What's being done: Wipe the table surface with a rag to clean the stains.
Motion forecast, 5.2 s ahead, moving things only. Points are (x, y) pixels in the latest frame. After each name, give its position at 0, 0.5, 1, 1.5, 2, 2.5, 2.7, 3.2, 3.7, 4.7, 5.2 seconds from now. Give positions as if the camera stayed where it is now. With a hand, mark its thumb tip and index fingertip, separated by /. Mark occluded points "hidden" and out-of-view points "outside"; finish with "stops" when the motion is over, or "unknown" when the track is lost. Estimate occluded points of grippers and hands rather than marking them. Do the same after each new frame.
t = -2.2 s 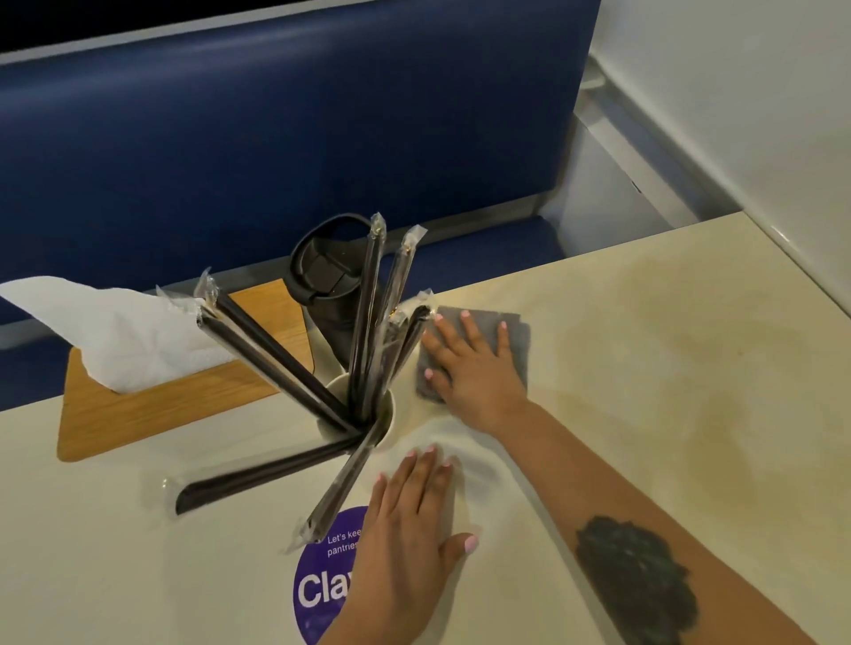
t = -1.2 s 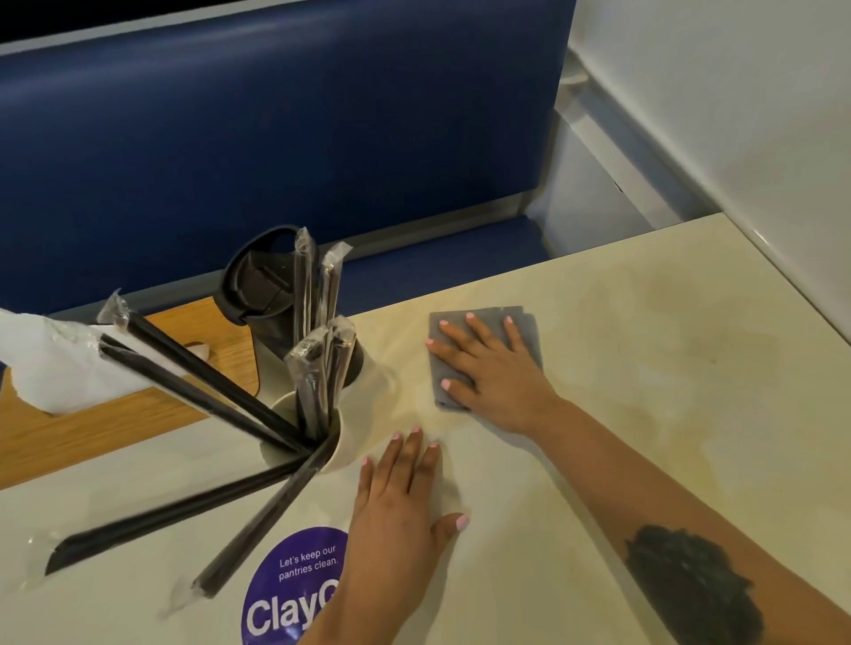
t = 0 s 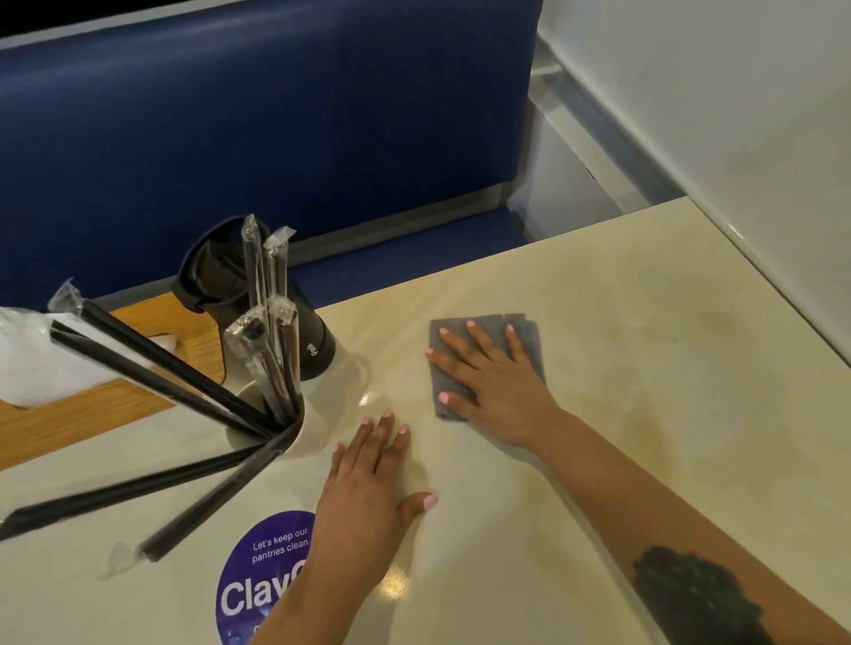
folded gray rag: (487, 367) (523, 387) (535, 392) (543, 402) (561, 438) (563, 500) (613, 525) (621, 555) (606, 610) outside outside
left hand: (432, 490)/(400, 442) (437, 484)/(402, 429) (423, 500)/(395, 427) (435, 532)/(404, 453) (432, 553)/(401, 474) (408, 572)/(384, 497) (410, 587)/(385, 508) (411, 593)/(387, 510) (411, 594)/(388, 513) (414, 586)/(398, 516) outside
right hand: (446, 392)/(428, 342) (479, 409)/(464, 356) (490, 411)/(476, 355) (488, 413)/(485, 359) (503, 458)/(495, 392) (503, 517)/(496, 449) (550, 531)/(548, 461) (554, 548)/(557, 484) (529, 598)/(542, 528) outside/(533, 637) outside

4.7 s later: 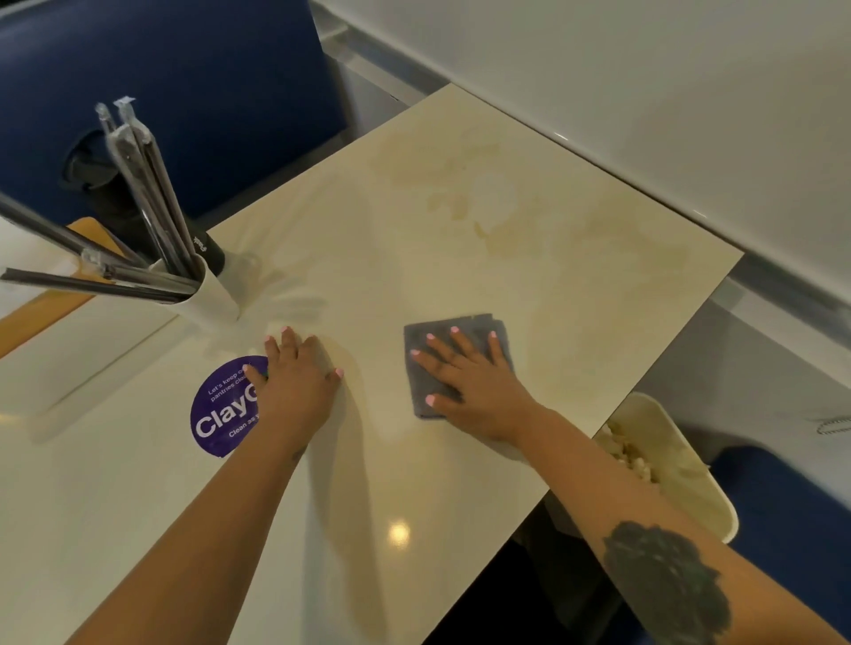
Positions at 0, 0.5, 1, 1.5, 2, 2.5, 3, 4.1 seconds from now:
folded gray rag: (459, 366) (463, 365) (479, 378) (474, 399) (489, 400) (533, 387) (557, 373) (595, 308)
left hand: (336, 363)/(311, 331) (492, 394)/(497, 347) (507, 399)/(510, 357) (504, 418)/(502, 377) (524, 419)/(519, 377) (571, 407)/(566, 370) (597, 395)/(590, 360) (633, 322)/(619, 287)
right hand: (427, 394)/(415, 346) (648, 352)/(665, 328) (646, 353)/(670, 323) (646, 351)/(668, 322) (642, 344)/(662, 318) (653, 349)/(695, 330) (646, 349)/(650, 338) (663, 330)/(656, 336)

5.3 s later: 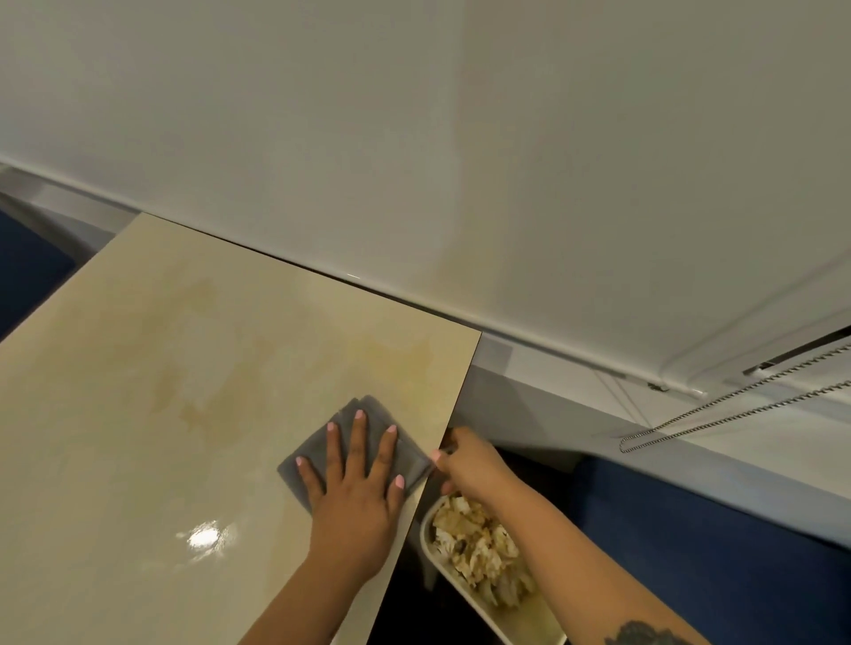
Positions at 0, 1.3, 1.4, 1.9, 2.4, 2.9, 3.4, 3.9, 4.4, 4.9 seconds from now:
folded gray rag: (356, 464) (394, 389) (383, 407) (413, 386) (410, 370) (387, 356) (358, 365) (314, 408) (295, 423) (261, 421)
left hand: (396, 465)/(387, 438) (252, 499)/(266, 465) (250, 499)/(262, 468) (214, 499)/(221, 471) (185, 500)/(181, 478) (126, 510)/(99, 487) (117, 511)/(108, 483) (109, 515)/(106, 479) (107, 518)/(106, 479) (91, 511)/(70, 463)
right hand: (428, 450)/(437, 439) (353, 401)/(357, 351) (338, 429)/(341, 381) (378, 404)/(380, 351) (371, 383)/(372, 338) (344, 368)/(346, 327) (312, 384)/(313, 340) (271, 431)/(264, 390) (262, 454)/(245, 415) (228, 456)/(213, 418)

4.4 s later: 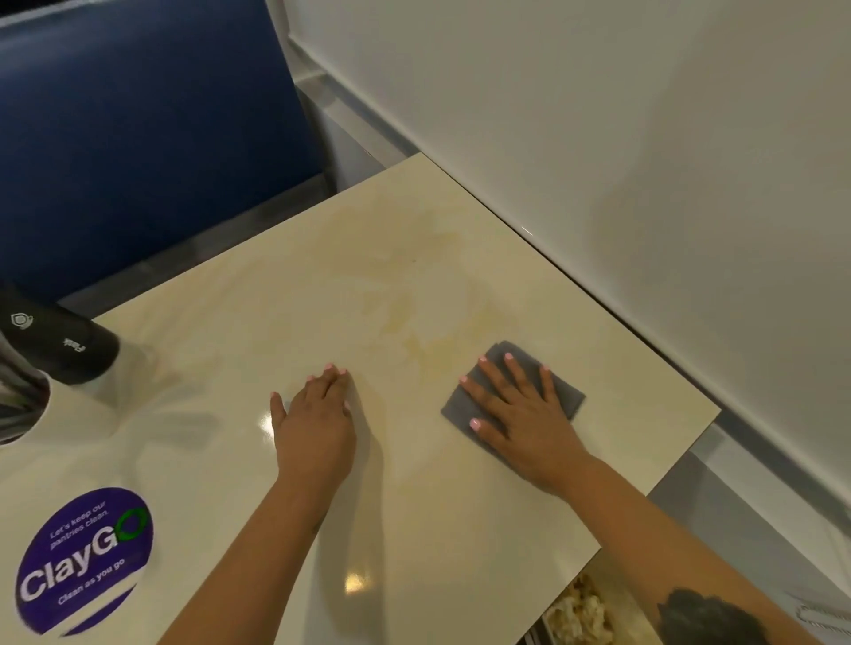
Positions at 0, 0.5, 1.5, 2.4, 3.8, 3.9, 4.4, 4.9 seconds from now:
folded gray rag: (512, 403) (486, 386) (423, 351) (376, 347) (342, 323) (345, 298) (325, 272) (307, 266)
left hand: (335, 398)/(340, 365) (331, 387)/(330, 340) (324, 390)/(315, 336) (225, 307)/(217, 282) (227, 270)/(211, 248) stops
right hand: (477, 416)/(465, 371) (450, 402)/(440, 360) (377, 363)/(382, 321) (334, 366)/(333, 335) (313, 354)/(297, 325) (311, 318)/(301, 287) (287, 289)/(282, 260) (264, 288)/(259, 255)

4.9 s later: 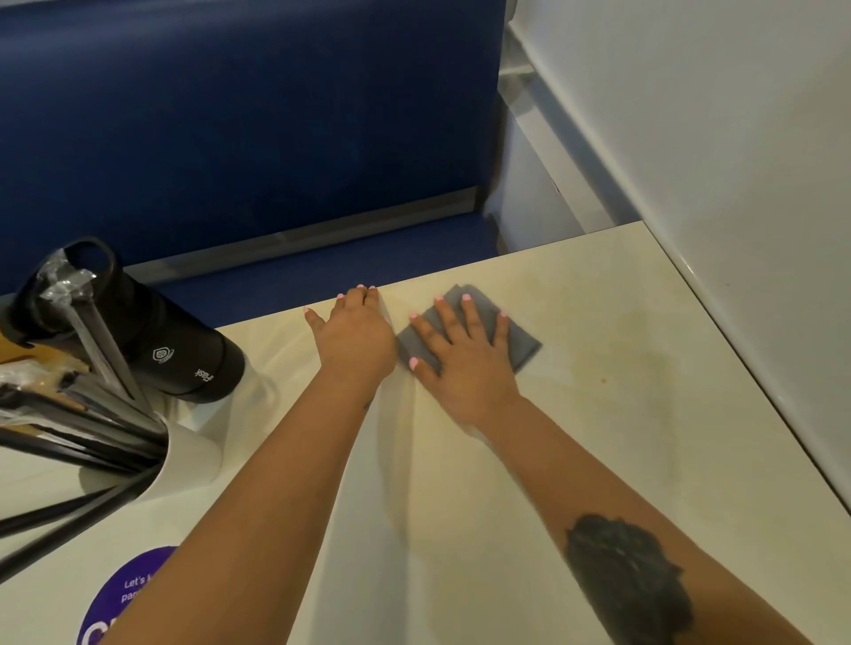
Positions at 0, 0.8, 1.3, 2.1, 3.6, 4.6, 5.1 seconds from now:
folded gray rag: (467, 342) (496, 306) (499, 299) (534, 289) (606, 300) (630, 260) (629, 287)
left hand: (374, 319)/(365, 277) (398, 307)/(396, 263) (419, 303)/(416, 259) (455, 287)/(445, 256) (475, 288)/(461, 252) stops
right hand: (411, 355)/(415, 308) (449, 315)/(447, 274) (448, 309)/(446, 269) (485, 295)/(483, 257) (570, 304)/(553, 270) (585, 255)/(585, 224) (587, 285)/(578, 251)

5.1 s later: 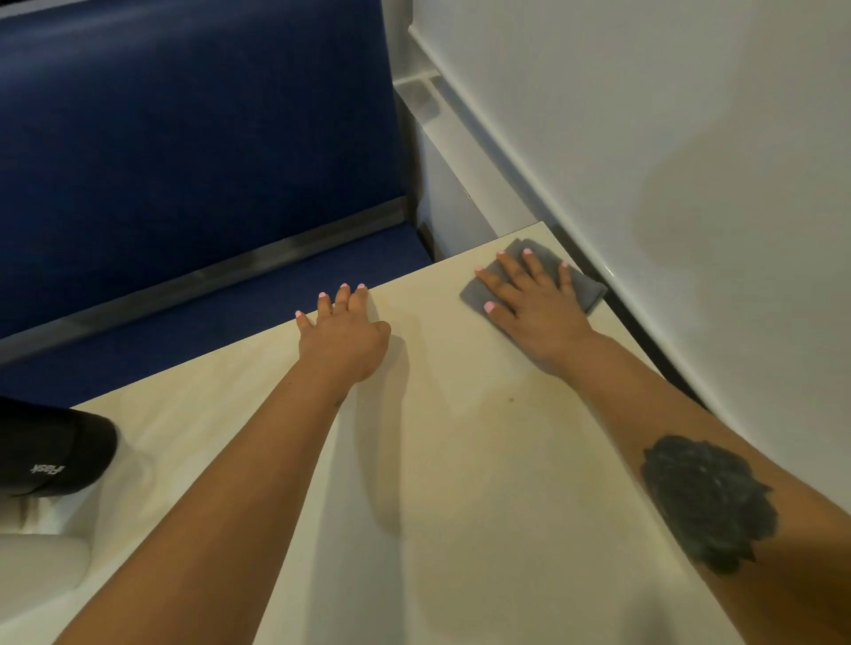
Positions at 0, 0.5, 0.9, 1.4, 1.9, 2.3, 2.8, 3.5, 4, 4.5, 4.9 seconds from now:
folded gray rag: (533, 294) (562, 350) (579, 377) (570, 407) (549, 432) (562, 453) (647, 475) (634, 502) (623, 536) (642, 572) (620, 630)
left hand: (374, 316)/(359, 279) (386, 317)/(358, 281) (402, 357)/(378, 315) (410, 382)/(383, 336) (410, 417)/(388, 368) (432, 432)/(412, 379) (438, 439)/(412, 379) (437, 440)/(412, 380) (439, 440)/(411, 380) (439, 440)/(413, 382) (446, 458)/(423, 404)
right hand: (491, 297)/(480, 262) (527, 363)/(503, 322) (539, 388)/(519, 340) (528, 425)/(504, 374) (505, 457)/(483, 398) (512, 483)/(497, 415) (586, 484)/(578, 417) (582, 518)/(560, 450) (573, 560)/(543, 486) (583, 595)/(557, 520) outside/(542, 579)

